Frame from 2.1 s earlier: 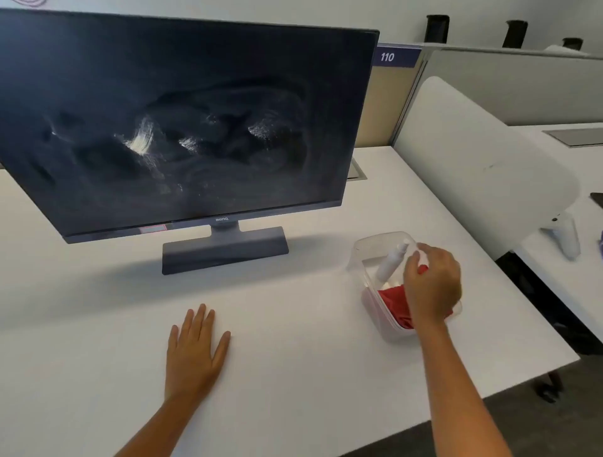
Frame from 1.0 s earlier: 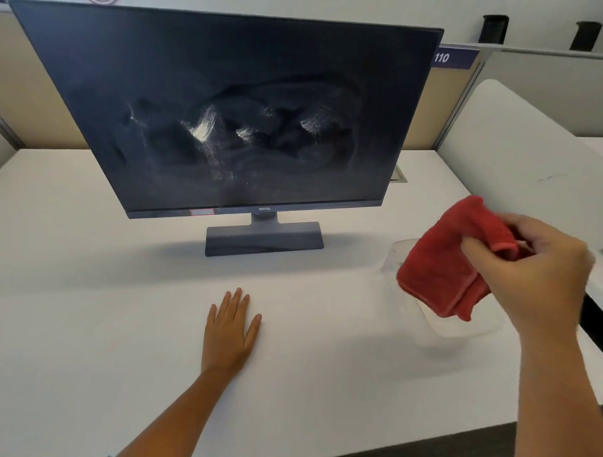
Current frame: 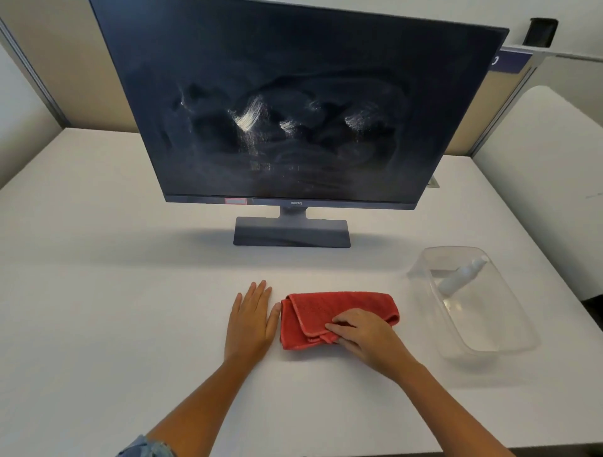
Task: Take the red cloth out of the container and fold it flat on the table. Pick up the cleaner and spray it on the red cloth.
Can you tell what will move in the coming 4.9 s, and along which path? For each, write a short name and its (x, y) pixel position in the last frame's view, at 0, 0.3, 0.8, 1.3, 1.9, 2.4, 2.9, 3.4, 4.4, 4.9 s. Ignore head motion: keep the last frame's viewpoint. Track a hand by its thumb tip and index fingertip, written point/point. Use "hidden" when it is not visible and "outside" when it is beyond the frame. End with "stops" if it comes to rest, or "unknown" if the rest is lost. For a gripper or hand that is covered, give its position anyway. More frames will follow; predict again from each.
red cloth: (337, 316) (333, 319) (327, 300) (322, 315) stops
small white spray bottle: (462, 277) (462, 277) (462, 277) (462, 277) (462, 277) (462, 277) (462, 277) (484, 266) (322, 329) (320, 328)
left hand: (274, 304)/(268, 285) (275, 304)/(268, 284) (277, 304)/(267, 283) (282, 305)/(270, 277) (288, 315)/(288, 289) (288, 315)/(286, 289) stops
right hand: (337, 338)/(329, 326) (332, 314)/(337, 328) (330, 241)/(326, 228) (306, 314)/(315, 287) (314, 308)/(323, 281) (352, 299)/(365, 275) (463, 265)/(494, 278) (474, 255)/(484, 258) (317, 282)/(315, 320) (313, 284)/(312, 318)

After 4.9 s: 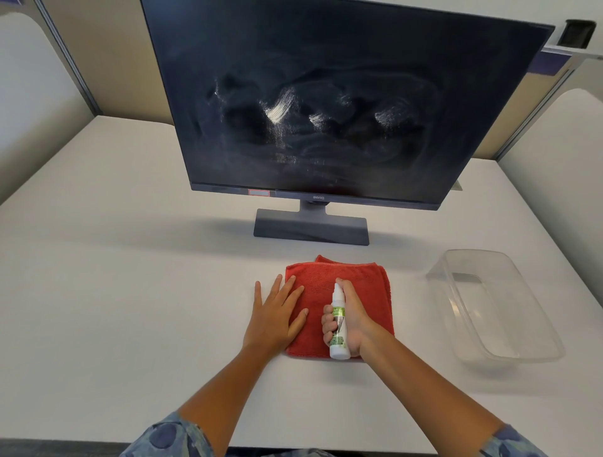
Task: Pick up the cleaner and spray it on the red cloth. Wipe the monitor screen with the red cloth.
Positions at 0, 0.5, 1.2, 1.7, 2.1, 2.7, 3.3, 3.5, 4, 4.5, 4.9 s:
red cloth: (339, 308) (339, 308) (339, 308) (339, 308) (339, 308) (339, 308) (339, 308) (339, 308) (339, 308) (338, 289) (316, 243)
small white spray bottle: (338, 322) (346, 352) (355, 358) (365, 350) (356, 344) (389, 316) (433, 308) (432, 313) stops
left hand: (305, 307)/(300, 283) (305, 308)/(300, 284) (305, 308)/(301, 284) (305, 308)/(301, 284) (305, 309)/(301, 284) (305, 309)/(301, 285) (305, 308)/(300, 285) (305, 309)/(300, 285) (312, 319)/(312, 292) (309, 321)/(321, 304) (285, 226)/(301, 209)
right hand: (332, 279)/(330, 312) (336, 304)/(337, 341) (349, 309)/(348, 345) (356, 300)/(356, 339) (347, 297)/(348, 332) (379, 306)/(389, 294) (416, 306)/(441, 296) (416, 302)/(453, 284) (359, 365)/(352, 349) (352, 320)/(351, 317) (334, 228)/(334, 219)

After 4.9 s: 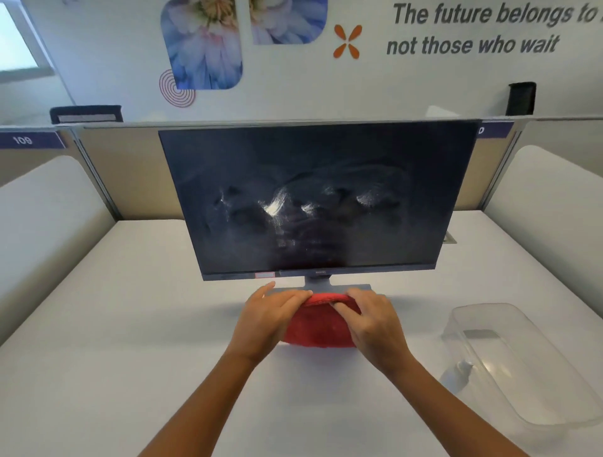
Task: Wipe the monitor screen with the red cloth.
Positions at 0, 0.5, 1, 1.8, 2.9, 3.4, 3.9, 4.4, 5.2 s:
red cloth: (322, 320) (277, 202) (280, 196) (235, 211) (374, 230) (314, 194) (268, 259) (403, 166) (401, 202)
left hand: (291, 307)/(304, 289) (249, 167)/(256, 158) (254, 165)/(234, 121) (224, 131)/(236, 118) (223, 129)/(235, 120) (222, 129)/(235, 121) (227, 127)/(238, 122) (228, 124)/(239, 121) (240, 149)/(236, 119)
right hand: (338, 303)/(337, 294) (301, 166)/(300, 164) (311, 175)/(322, 156) (189, 207)/(193, 180) (374, 210)/(409, 196) (281, 178)/(315, 158) (250, 261)/(241, 237) (380, 141)/(421, 127) (387, 179)/(421, 159)

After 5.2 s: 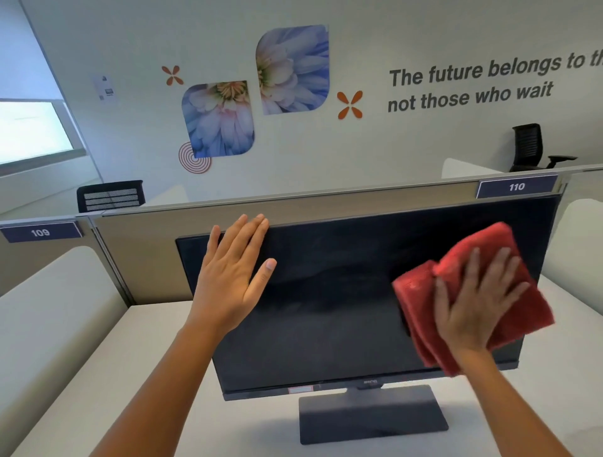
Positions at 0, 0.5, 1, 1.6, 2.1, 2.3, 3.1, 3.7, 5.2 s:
red cloth: (471, 297) (384, 269) (288, 311) (501, 278) (471, 385) (457, 394) (234, 440) (254, 304) (340, 278)
left hand: (273, 256)/(266, 219) (267, 251)/(264, 221) (270, 245)/(270, 222) (275, 254)/(270, 219) (269, 249)/(269, 219) (267, 250)/(269, 221) (258, 250)/(266, 221) (258, 246)/(269, 219) (259, 245)/(269, 219)
right hand: (448, 269)/(488, 243) (346, 238)/(400, 216) (256, 311)/(260, 270) (462, 260)/(506, 231) (465, 365)/(488, 355) (444, 373)/(463, 367) (207, 431)/(224, 404) (212, 280)/(242, 249) (295, 248)/(342, 228)

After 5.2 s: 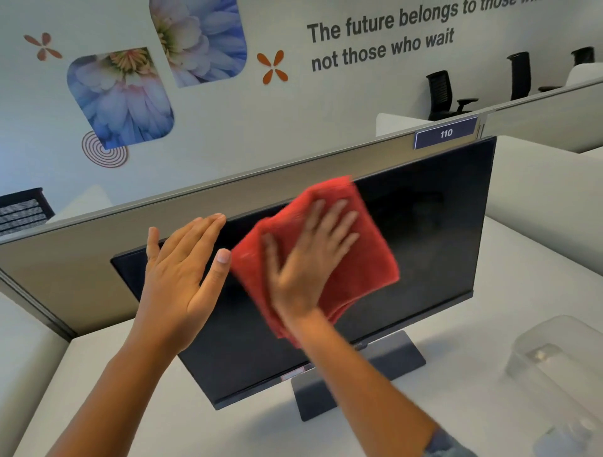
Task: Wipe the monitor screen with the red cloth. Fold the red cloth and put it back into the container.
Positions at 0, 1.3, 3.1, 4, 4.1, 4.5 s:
red cloth: (316, 259) hidden outside (391, 403) (390, 391) outside
left hand: (222, 248)/(224, 213) (223, 243)/(225, 213) (322, 450)/(333, 442) (354, 387)/(360, 377) (350, 403)/(356, 390) outside

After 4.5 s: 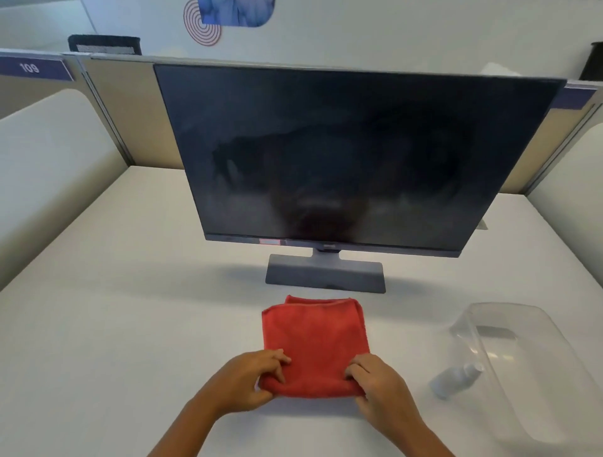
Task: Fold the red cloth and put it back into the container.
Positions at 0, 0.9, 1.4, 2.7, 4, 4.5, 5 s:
red cloth: (316, 347) (323, 348) (317, 349) (526, 325) (569, 409) stops
small white spray bottle: (455, 381) (455, 381) (455, 381) (455, 381) (455, 381) (455, 377) (526, 329)
left hand: (276, 391)/(280, 382) (281, 331)/(272, 303) (319, 354)/(311, 321) (336, 343)/(327, 313) (352, 362)/(337, 325) stops
right hand: (365, 406)/(348, 385) (359, 330)/(369, 312) (320, 360)/(330, 331) (576, 332)/(555, 309) (482, 379)/(478, 347) (469, 365)/(472, 350) (534, 320)/(545, 308)

